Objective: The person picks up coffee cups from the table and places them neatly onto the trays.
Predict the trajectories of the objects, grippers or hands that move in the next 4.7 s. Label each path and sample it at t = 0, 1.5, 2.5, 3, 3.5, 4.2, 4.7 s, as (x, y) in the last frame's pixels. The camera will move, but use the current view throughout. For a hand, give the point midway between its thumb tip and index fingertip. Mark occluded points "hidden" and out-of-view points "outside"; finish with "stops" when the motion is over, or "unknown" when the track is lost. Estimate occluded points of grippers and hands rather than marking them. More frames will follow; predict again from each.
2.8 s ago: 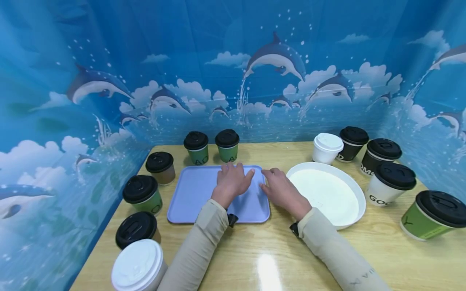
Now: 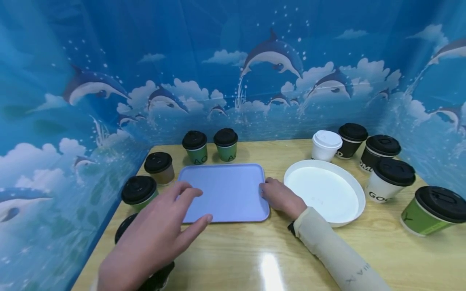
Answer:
white coffee cup with white lid: (140, 268) (140, 268) (147, 264) (150, 261) (166, 249) (194, 232) (204, 214)
left hand: (208, 209) (148, 248) (147, 259) (152, 257) (169, 245) (200, 225) (207, 208)

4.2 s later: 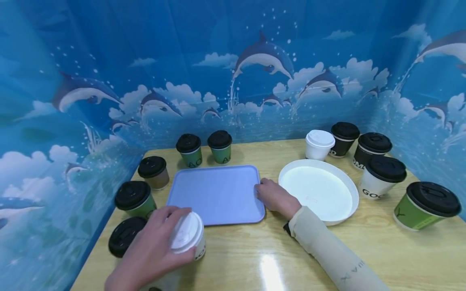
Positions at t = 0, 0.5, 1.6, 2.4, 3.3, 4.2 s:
white coffee cup with white lid: (189, 235) (198, 217) (208, 194) (210, 185) (207, 180) (203, 179)
left hand: (195, 228) (201, 210) (211, 186) (213, 175) (208, 170) (204, 168)

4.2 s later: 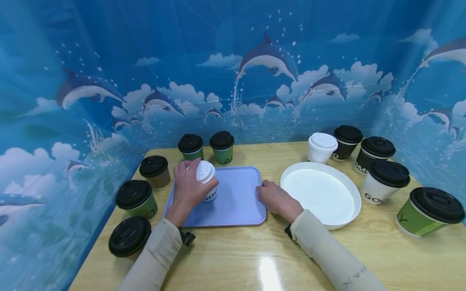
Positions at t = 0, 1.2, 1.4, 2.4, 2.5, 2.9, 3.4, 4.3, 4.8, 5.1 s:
white coffee cup with white lid: (205, 179) (204, 180) (204, 180) (202, 175) (202, 175) (201, 174) (200, 174) (193, 168) (190, 168) (189, 168)
left hand: (206, 169) (206, 170) (206, 169) (203, 164) (203, 164) (201, 163) (200, 162) (193, 160) (190, 160) (189, 160)

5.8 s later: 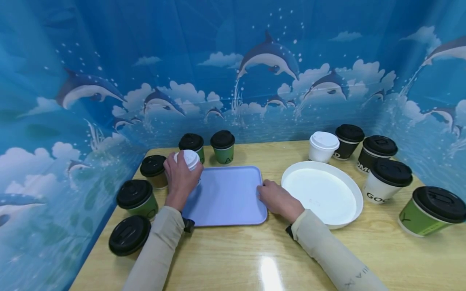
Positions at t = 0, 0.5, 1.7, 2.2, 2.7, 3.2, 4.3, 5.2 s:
brown coffee cup with black lid: (131, 238) (131, 238) (131, 238) (131, 238) (131, 238) (131, 238) (141, 238) (142, 238)
left hand: (189, 157) (190, 156) (195, 177) (168, 196) (153, 208) (146, 215) (147, 223) (147, 224)

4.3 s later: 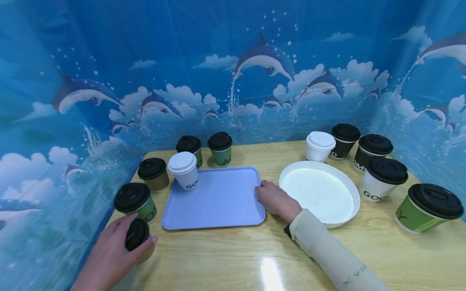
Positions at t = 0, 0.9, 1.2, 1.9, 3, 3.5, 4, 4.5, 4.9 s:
brown coffee cup with black lid: (138, 240) (139, 240) (140, 240) (144, 233) (158, 218) (160, 211) (166, 205) (172, 198) (174, 199)
left hand: (145, 225) (145, 226) (145, 225) (148, 215) (162, 201) (165, 195) (170, 190) (176, 187) (178, 186)

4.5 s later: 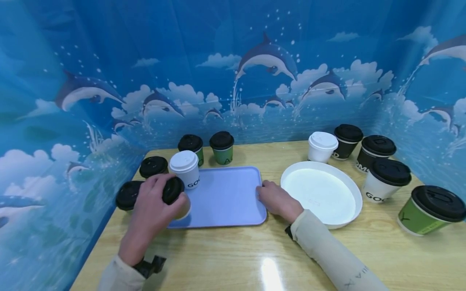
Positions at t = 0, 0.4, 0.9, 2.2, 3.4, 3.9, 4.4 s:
left hand: (177, 185) (180, 185) (182, 186) (183, 191) (183, 191) (174, 184) (145, 180)

